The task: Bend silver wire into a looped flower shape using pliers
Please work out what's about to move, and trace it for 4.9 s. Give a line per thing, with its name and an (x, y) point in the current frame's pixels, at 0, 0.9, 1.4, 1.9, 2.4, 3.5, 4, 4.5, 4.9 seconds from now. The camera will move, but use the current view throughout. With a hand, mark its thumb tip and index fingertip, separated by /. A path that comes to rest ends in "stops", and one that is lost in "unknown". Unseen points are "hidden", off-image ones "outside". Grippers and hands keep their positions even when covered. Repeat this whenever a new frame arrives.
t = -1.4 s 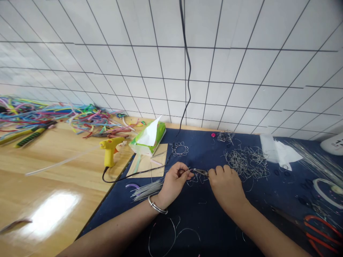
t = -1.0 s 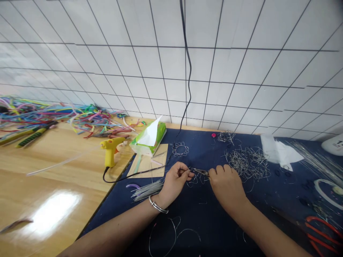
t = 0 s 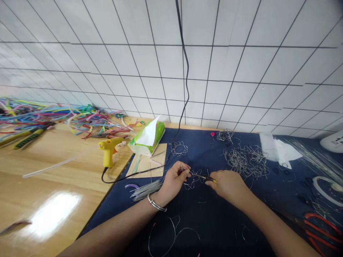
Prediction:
left hand: (189, 170)/(189, 170) (190, 171)/(192, 172) (190, 171)/(191, 172) (190, 172)/(192, 172) (192, 173)/(193, 174) stops

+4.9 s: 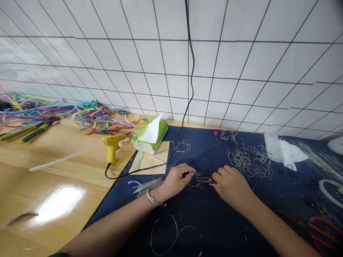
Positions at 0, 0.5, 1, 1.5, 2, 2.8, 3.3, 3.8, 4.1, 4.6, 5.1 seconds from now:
yellow-handled pliers: (210, 181) (211, 176) (212, 174) (211, 174) (208, 176) (208, 175) (207, 175) (207, 176) (206, 176) (205, 175) (204, 174)
left hand: (193, 173)/(198, 174) (193, 174)/(196, 177) (192, 173)/(195, 176) (192, 173)/(195, 176) (192, 174)/(195, 177) (194, 172)/(194, 175) (195, 173)/(195, 175) (192, 176)/(193, 178) (191, 176)/(192, 178) stops
right hand: (214, 182)/(216, 182) (216, 176)/(218, 178) (220, 173)/(220, 175) (223, 171)/(220, 172) (213, 176)/(212, 172) (213, 176)/(213, 171) (213, 175)/(212, 170) (211, 175)/(214, 177) (211, 175)/(215, 179) (207, 176)/(211, 178) (204, 176)/(210, 178)

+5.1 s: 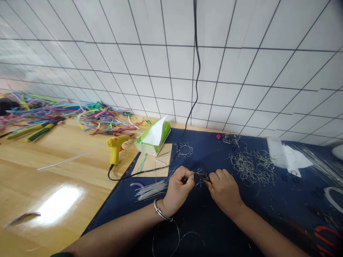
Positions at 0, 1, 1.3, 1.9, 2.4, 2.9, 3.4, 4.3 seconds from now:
looped silver wire flower: (199, 178) (198, 178) (198, 180) (199, 182) (200, 184) (201, 187) (201, 187) (202, 184)
right hand: (207, 180)/(213, 183) (208, 180)/(214, 182) (210, 179)/(215, 182) (211, 180)/(216, 182) (212, 179)/(218, 182) (215, 178)/(218, 181) (213, 180)/(216, 183) (212, 180)/(215, 183)

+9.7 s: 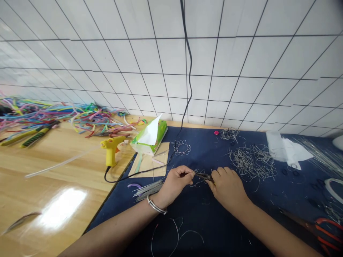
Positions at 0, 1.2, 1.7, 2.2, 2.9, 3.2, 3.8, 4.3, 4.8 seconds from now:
right hand: (210, 179)/(215, 180) (211, 180)/(217, 182) (209, 181)/(215, 183) (210, 181)/(214, 183) (210, 180)/(215, 183) (209, 181)/(214, 184) (209, 181)/(214, 183) (208, 182)/(214, 186) (209, 185)/(216, 191)

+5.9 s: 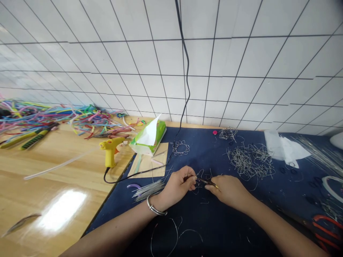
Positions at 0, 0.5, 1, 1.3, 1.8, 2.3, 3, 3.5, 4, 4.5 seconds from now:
right hand: (208, 186)/(216, 190) (209, 185)/(218, 190) (211, 185)/(217, 187) (210, 184)/(217, 186) (212, 180)/(217, 182) (213, 180)/(217, 181) (212, 180)/(216, 182) (211, 180)/(216, 182) (211, 179)/(216, 183) (209, 180)/(215, 180)

